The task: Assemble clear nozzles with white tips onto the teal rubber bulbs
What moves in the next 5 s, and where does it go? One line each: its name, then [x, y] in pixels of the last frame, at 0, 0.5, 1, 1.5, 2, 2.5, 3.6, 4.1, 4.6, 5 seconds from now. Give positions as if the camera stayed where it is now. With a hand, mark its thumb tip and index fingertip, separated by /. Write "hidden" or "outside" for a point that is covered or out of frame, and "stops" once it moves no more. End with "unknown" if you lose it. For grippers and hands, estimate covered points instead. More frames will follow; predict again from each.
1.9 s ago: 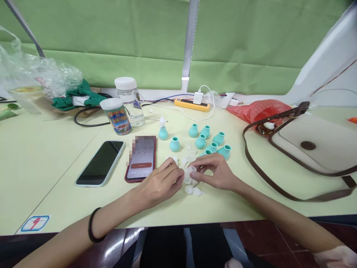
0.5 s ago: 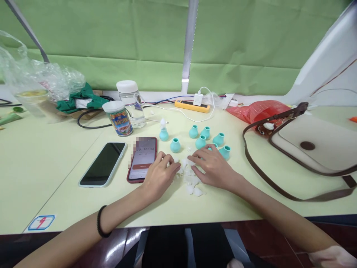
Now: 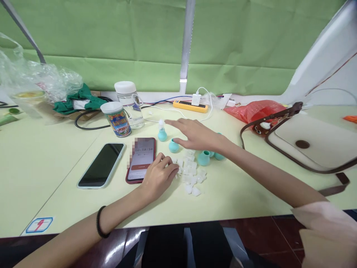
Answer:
teal rubber bulb: [162, 136] [173, 149] [185, 165] [199, 183] [201, 184] [198, 187] [201, 189] [208, 180] [197, 196] [196, 200]
clear plastic nozzle: [162, 128] [169, 143] [178, 162] [188, 184] [190, 169] [187, 167] [186, 171] [200, 164] [181, 192] [181, 194]
white nozzle tip: [161, 123] [168, 148] [178, 183] [178, 183] hidden hidden hidden hidden hidden hidden
left hand: [177, 168]/[178, 168] [178, 171]/[179, 169] [185, 189]/[177, 185] [178, 170]/[172, 187] [178, 163]/[174, 167] [177, 168]/[180, 162] [181, 172]/[182, 177] [177, 165]/[177, 167] [192, 196]/[183, 194] [188, 188]/[176, 204]

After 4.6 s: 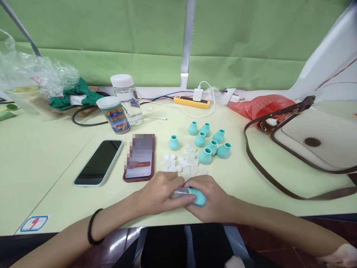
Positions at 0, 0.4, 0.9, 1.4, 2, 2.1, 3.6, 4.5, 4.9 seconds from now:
teal rubber bulb: [197, 197] [195, 202] [214, 175] [228, 166] [223, 164] stops
clear plastic nozzle: [180, 193] [180, 195] [165, 148] [168, 136] hidden hidden hidden hidden hidden
left hand: [192, 197]/[182, 194] [187, 189]/[174, 206] [174, 150]/[167, 147] [168, 138]/[170, 134] [165, 134]/[169, 126] [168, 141]/[171, 136] [168, 183]/[162, 181] [182, 183]/[178, 182] [183, 176]/[179, 176]
right hand: [185, 200]/[185, 198] [184, 206]/[189, 207] [202, 174]/[203, 174] [217, 163]/[222, 160] [219, 162]/[223, 156] [214, 165]/[217, 160] [196, 179]/[186, 167] [201, 175]/[181, 172] [196, 174]/[186, 167]

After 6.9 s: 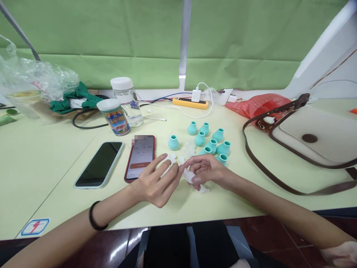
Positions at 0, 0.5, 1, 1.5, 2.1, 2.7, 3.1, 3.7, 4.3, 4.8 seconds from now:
clear plastic nozzle: [189, 176] [190, 176] [189, 176] [189, 175] [191, 177] [192, 175] [194, 173] [190, 172] [190, 175] [184, 171]
left hand: [179, 176]/[181, 173] [180, 178]/[183, 173] [183, 174]/[187, 172] [179, 174]/[184, 173] [180, 179]/[184, 177] [182, 176]/[190, 174] [186, 181]/[193, 172] [186, 180]/[190, 167] [185, 180]/[188, 167] [181, 176]/[181, 167]
right hand: [192, 182]/[183, 170] [193, 182]/[184, 171] [193, 182]/[184, 171] [194, 179]/[184, 171] [195, 178]/[185, 173] [198, 178]/[186, 172] [199, 176]/[186, 170] [196, 174]/[183, 169] [197, 177]/[183, 171] [207, 163]/[201, 150]

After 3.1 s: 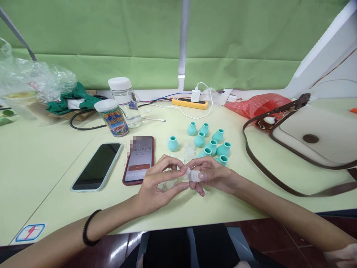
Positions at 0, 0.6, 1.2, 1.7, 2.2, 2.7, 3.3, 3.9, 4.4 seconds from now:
teal rubber bulb: [221, 161] [221, 161] [221, 161] [221, 161] [220, 163] [212, 168] [205, 175] [204, 178] [201, 179]
clear plastic nozzle: [194, 176] [190, 175] [189, 177] [183, 173] [187, 171] [183, 169] [185, 173] stops
left hand: [186, 184]/[193, 175] [186, 183]/[190, 169] [185, 183]/[188, 170] [181, 179]/[181, 169] [183, 179]/[186, 169] [180, 177]/[182, 164] [184, 179]/[185, 166] [186, 179]/[185, 168] [187, 181]/[186, 170]
right hand: [199, 179]/[185, 173] [196, 177]/[183, 171] [197, 180]/[182, 173] [207, 165]/[201, 152] [217, 167]/[221, 162] [211, 175]/[210, 164] [199, 178]/[196, 169] [195, 178]/[194, 171] [196, 177]/[193, 173]

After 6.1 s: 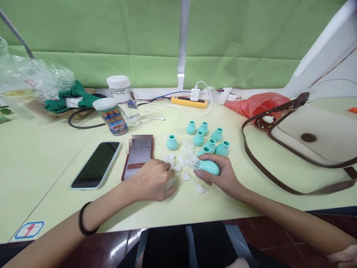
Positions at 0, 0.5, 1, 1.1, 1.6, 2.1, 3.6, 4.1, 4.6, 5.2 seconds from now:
teal rubber bulb: [209, 168] [208, 173] [208, 175] [208, 176] [206, 178] [206, 172] [229, 136] stops
clear plastic nozzle: [194, 163] [189, 168] [189, 168] [188, 169] [188, 171] [188, 166] [235, 127] stops
white nozzle tip: hidden [173, 159] [178, 164] [178, 164] [178, 167] [178, 162] [239, 121] stops
left hand: [176, 186]/[166, 182] [174, 162]/[173, 157] [180, 166]/[173, 168] [179, 165]/[173, 169] [181, 169]/[173, 173] [178, 166]/[180, 158] [170, 163]/[176, 159] [168, 164]/[176, 159] [168, 162]/[177, 157] [173, 161]/[177, 154]
right hand: [195, 173]/[197, 166] [193, 177]/[195, 168] [192, 177]/[193, 168] [192, 177]/[194, 168] [191, 179]/[194, 170] [195, 172]/[194, 165] [234, 125]/[249, 113] [193, 170]/[189, 167] [187, 177]/[183, 174] [188, 173]/[181, 168]

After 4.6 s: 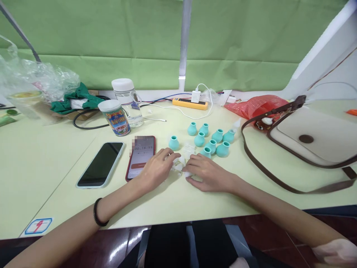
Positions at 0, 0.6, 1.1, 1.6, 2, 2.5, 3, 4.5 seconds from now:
teal rubber bulb: [205, 153] [205, 153] [205, 153] [205, 153] [205, 153] [205, 153] [206, 153] [199, 168]
clear plastic nozzle: hidden hidden hidden hidden hidden hidden [174, 158] [183, 166]
left hand: [170, 161]/[179, 157] [175, 160]/[178, 154] [175, 163]/[178, 156] [174, 163]/[177, 156] [175, 163]/[177, 154] [173, 163]/[177, 158] [175, 161]/[177, 158] [182, 168]/[181, 162]
right hand: [188, 176]/[184, 173] [189, 172]/[183, 168] [188, 175]/[181, 172] [187, 175]/[181, 171] [188, 175]/[182, 171] [196, 161]/[192, 155] [200, 154]/[206, 153] [194, 168]/[192, 165]

